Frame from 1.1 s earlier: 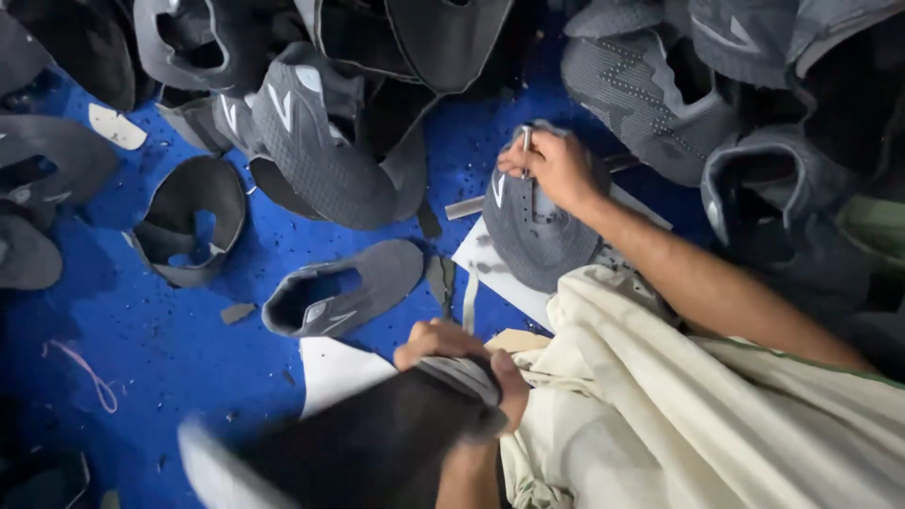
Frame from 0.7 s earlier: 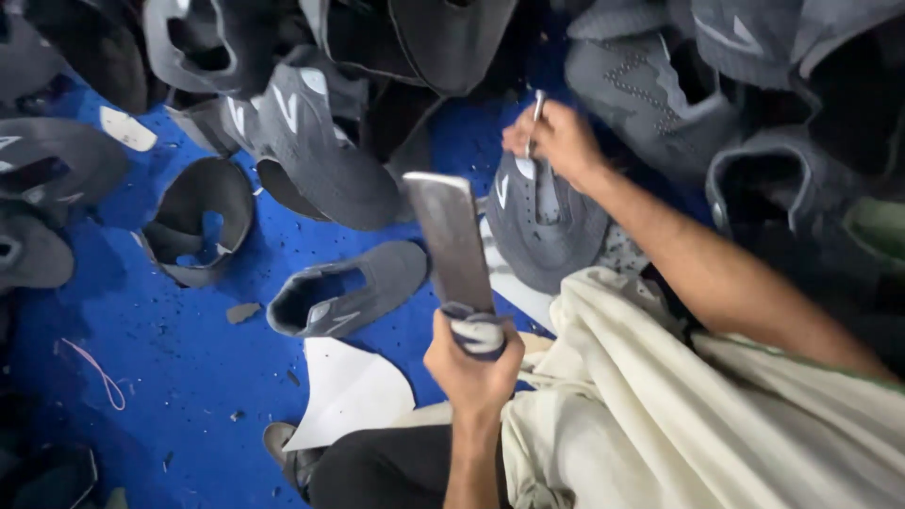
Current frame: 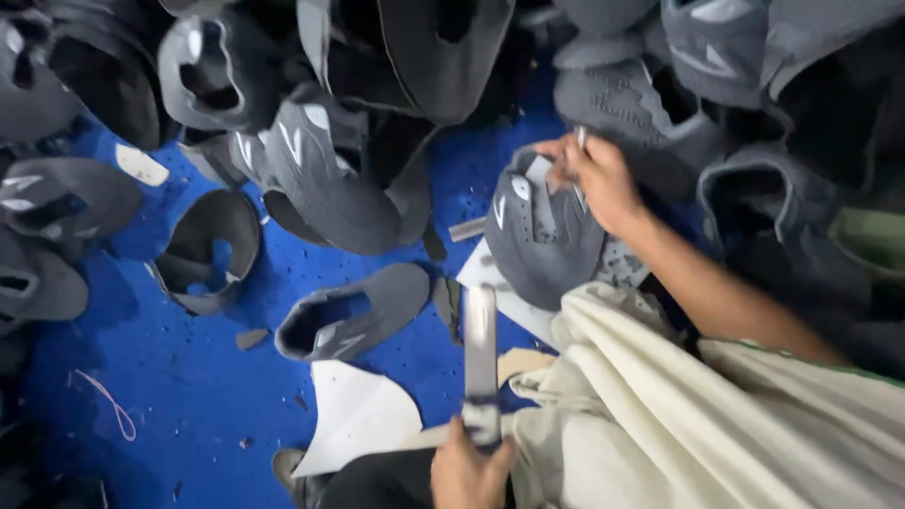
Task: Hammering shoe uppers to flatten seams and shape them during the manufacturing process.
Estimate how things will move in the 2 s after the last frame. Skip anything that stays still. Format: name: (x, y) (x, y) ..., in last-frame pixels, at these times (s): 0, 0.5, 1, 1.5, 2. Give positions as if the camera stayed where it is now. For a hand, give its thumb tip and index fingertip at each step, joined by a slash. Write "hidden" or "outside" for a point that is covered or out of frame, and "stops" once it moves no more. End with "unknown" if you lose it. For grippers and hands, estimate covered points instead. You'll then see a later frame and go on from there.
small metal hole punch: (581, 143) (602, 171) (637, 204) (649, 195) (648, 218)
gray shoe upper: (544, 233) (526, 193) hidden hidden hidden
white square board with dark marks: (554, 276) (554, 276) (554, 276) (557, 255) (536, 262)
left hand: (505, 428)/(468, 406) (507, 191)/(475, 184) (438, 236)/(402, 195) (499, 253)/(484, 230) (501, 262)/(486, 241)
right hand: (564, 153)/(551, 152) (582, 179)/(578, 157) (631, 201)/(645, 170) (612, 212)/(640, 177) (620, 221)/(642, 217)

